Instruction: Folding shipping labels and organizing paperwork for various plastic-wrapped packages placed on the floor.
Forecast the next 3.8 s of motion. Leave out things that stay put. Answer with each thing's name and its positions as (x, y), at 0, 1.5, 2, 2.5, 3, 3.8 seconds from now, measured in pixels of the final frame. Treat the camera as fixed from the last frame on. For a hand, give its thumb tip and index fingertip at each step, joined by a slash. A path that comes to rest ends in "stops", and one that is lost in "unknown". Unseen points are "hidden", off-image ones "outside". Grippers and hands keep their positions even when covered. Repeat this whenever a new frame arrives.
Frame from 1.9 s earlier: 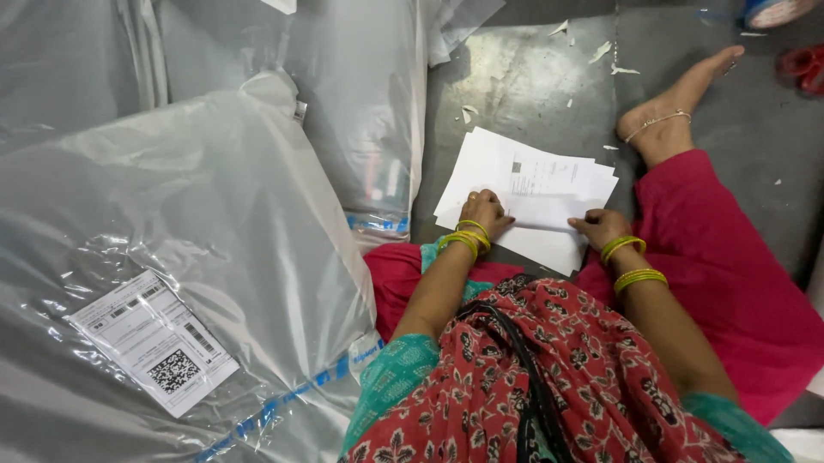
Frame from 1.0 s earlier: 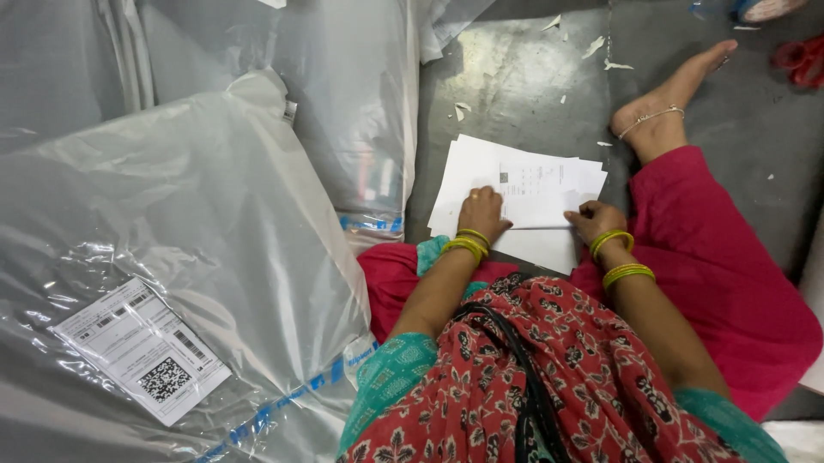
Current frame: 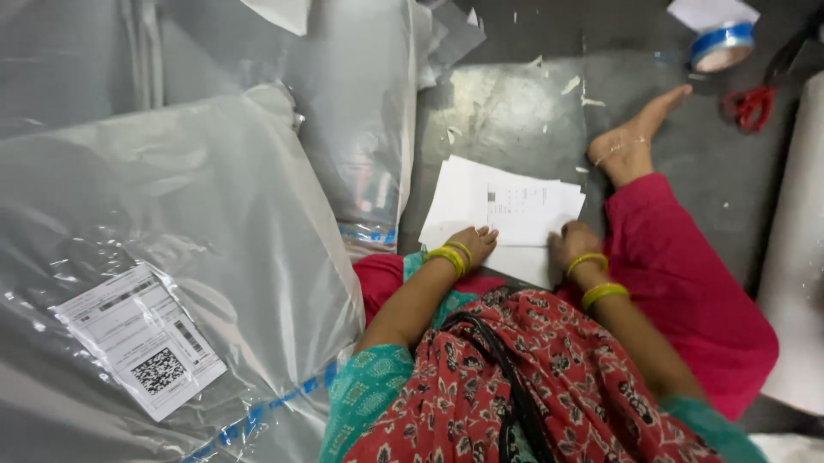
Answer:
white printed invoice sheet: (532, 213) (525, 234) (517, 238) (511, 223) (511, 218) (520, 213)
left hand: (484, 250)/(494, 239) (475, 237)/(496, 225) (478, 247)/(490, 228) (476, 245)/(474, 236) (483, 231)/(472, 231) (484, 235)/(493, 212)
right hand: (553, 238)/(564, 232) (546, 255)/(536, 243) (544, 254)/(535, 243) (536, 244)/(540, 235) (537, 231)/(546, 230) (534, 233)/(545, 232)

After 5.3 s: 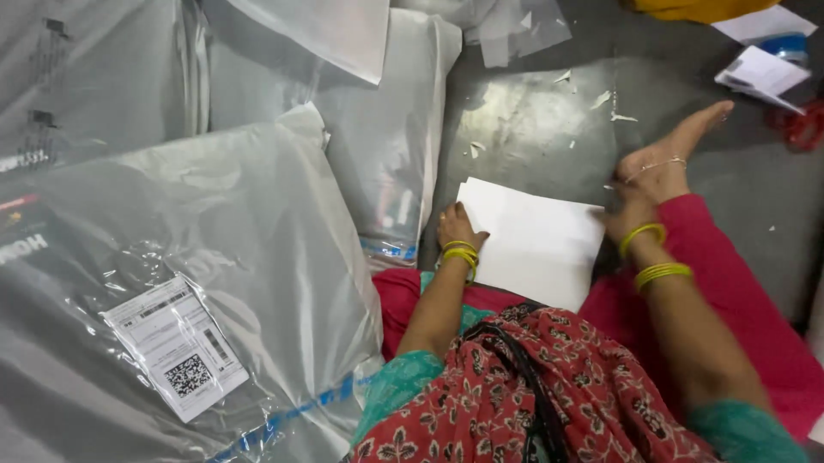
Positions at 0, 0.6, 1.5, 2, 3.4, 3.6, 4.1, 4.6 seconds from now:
white printed invoice sheet: (530, 240) (551, 234) (588, 289) (598, 324) (577, 212) (584, 212) (586, 221) (587, 229)
left hand: (490, 230)/(456, 201) (492, 224)/(479, 202) (555, 197)/(542, 160) (542, 200)/(549, 188) (501, 240)/(486, 231) (501, 240)/(488, 225) (498, 244)/(483, 218) (502, 248)/(523, 226)
right hand: (605, 199)/(626, 180) (552, 243)/(580, 195) (547, 219)/(553, 196) (635, 190)/(657, 164) (571, 257)/(586, 258) stops

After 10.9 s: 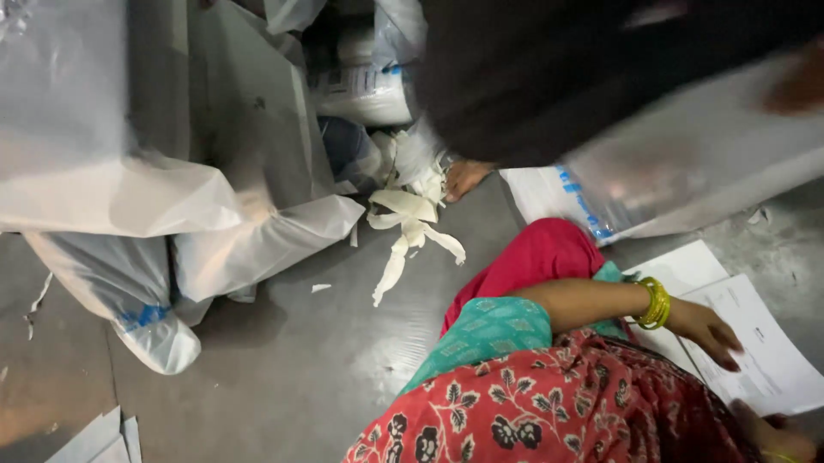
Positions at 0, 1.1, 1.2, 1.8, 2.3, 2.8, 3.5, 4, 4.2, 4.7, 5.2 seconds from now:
white printed invoice sheet: (753, 347) (774, 362) (758, 360) (730, 347) (734, 340) (740, 338) (726, 337) (720, 340) (724, 343) (726, 375) (705, 354)
left hand: (711, 371)/(725, 371) (721, 337)/(719, 334) (706, 332)/(692, 331) (664, 328)/(678, 337) (668, 329)/(655, 322) (667, 333)/(662, 317) (636, 343)/(651, 345) (636, 344)/(659, 343) (674, 363)/(681, 341) (681, 328)/(698, 340) (631, 334)/(649, 330)
right hand: (756, 425)/(766, 440) (772, 389)/(787, 389) (765, 389)/(805, 391) (716, 410)/(721, 386) (718, 382)/(718, 397) (723, 379)/(730, 393) (660, 351)/(667, 355) (698, 378)/(722, 400) (695, 376)/(707, 389) (747, 393)/(768, 398) (696, 387)/(707, 396)

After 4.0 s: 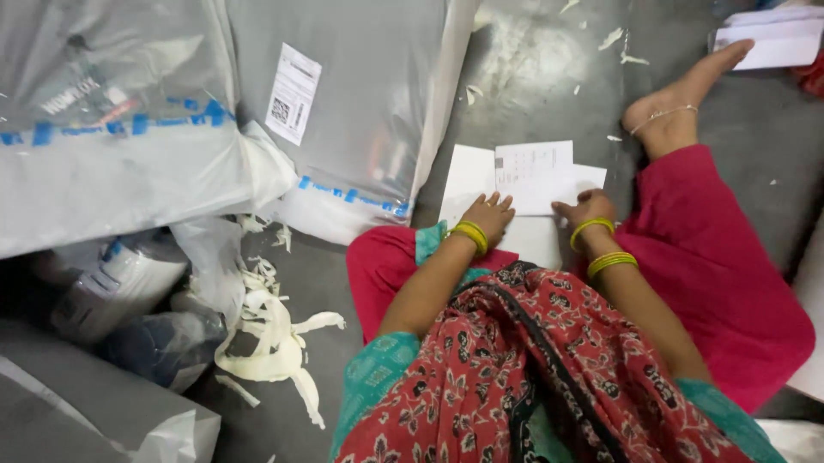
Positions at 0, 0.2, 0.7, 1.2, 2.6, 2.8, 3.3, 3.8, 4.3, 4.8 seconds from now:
white printed invoice sheet: (534, 177) (537, 184) (553, 219) (538, 203) (543, 202) (546, 205) (555, 206) (566, 209) (702, 133) outside
white sheet with QR shipping label: (521, 229) (521, 229) (521, 229) (521, 229) (521, 229) (521, 229) (521, 229) (521, 229) (597, 223) (572, 154)
left hand: (500, 227)/(512, 209) (528, 220)/(520, 197) (508, 193)/(524, 191) (489, 225)/(496, 209) (501, 206)/(516, 194) (500, 207)/(517, 193) (499, 213)/(516, 196) (507, 201)/(511, 187) (484, 189)/(457, 164) (504, 197)/(476, 156)
right hand: (555, 204)/(580, 202) (551, 206)/(566, 206) (577, 200)/(590, 190) (557, 215)/(568, 213) (553, 215)/(561, 180) (583, 204)/(585, 174) (572, 203)/(580, 171) (557, 220)/(566, 196) (607, 173)/(620, 159) (595, 179)/(609, 170)

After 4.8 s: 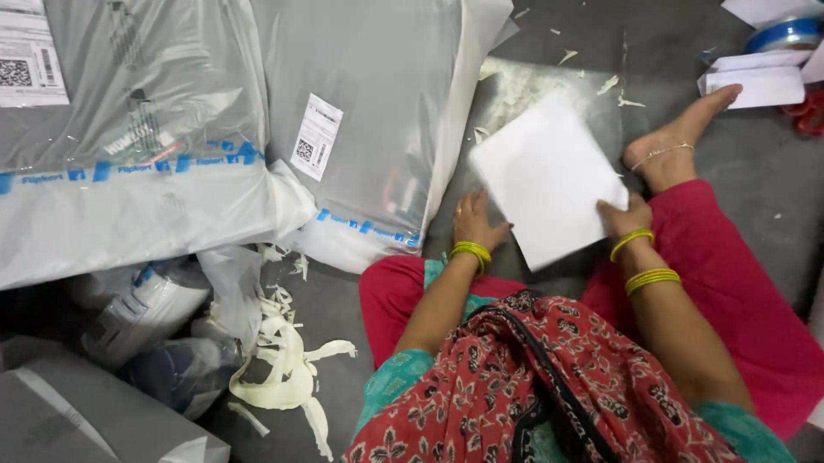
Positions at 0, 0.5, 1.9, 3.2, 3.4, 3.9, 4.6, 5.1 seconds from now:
white sheet with QR shipping label: (548, 180) (549, 188) (541, 213) (542, 215) (539, 215) (547, 213) (545, 214) (528, 202)
left hand: (508, 227)/(479, 189) (508, 230)/(519, 219) (504, 235)/(490, 229) (530, 259)/(546, 241) (518, 262)/(532, 242) (500, 264)/(507, 244) (501, 258)/(505, 240) (526, 247)/(529, 214)
right hand: (595, 208)/(609, 200) (620, 216)/(610, 209) (580, 223)/(598, 225) (582, 223)/(601, 224) (580, 223)/(601, 222) (527, 239)/(537, 236) (582, 232)/(612, 222) (560, 215)/(579, 199)

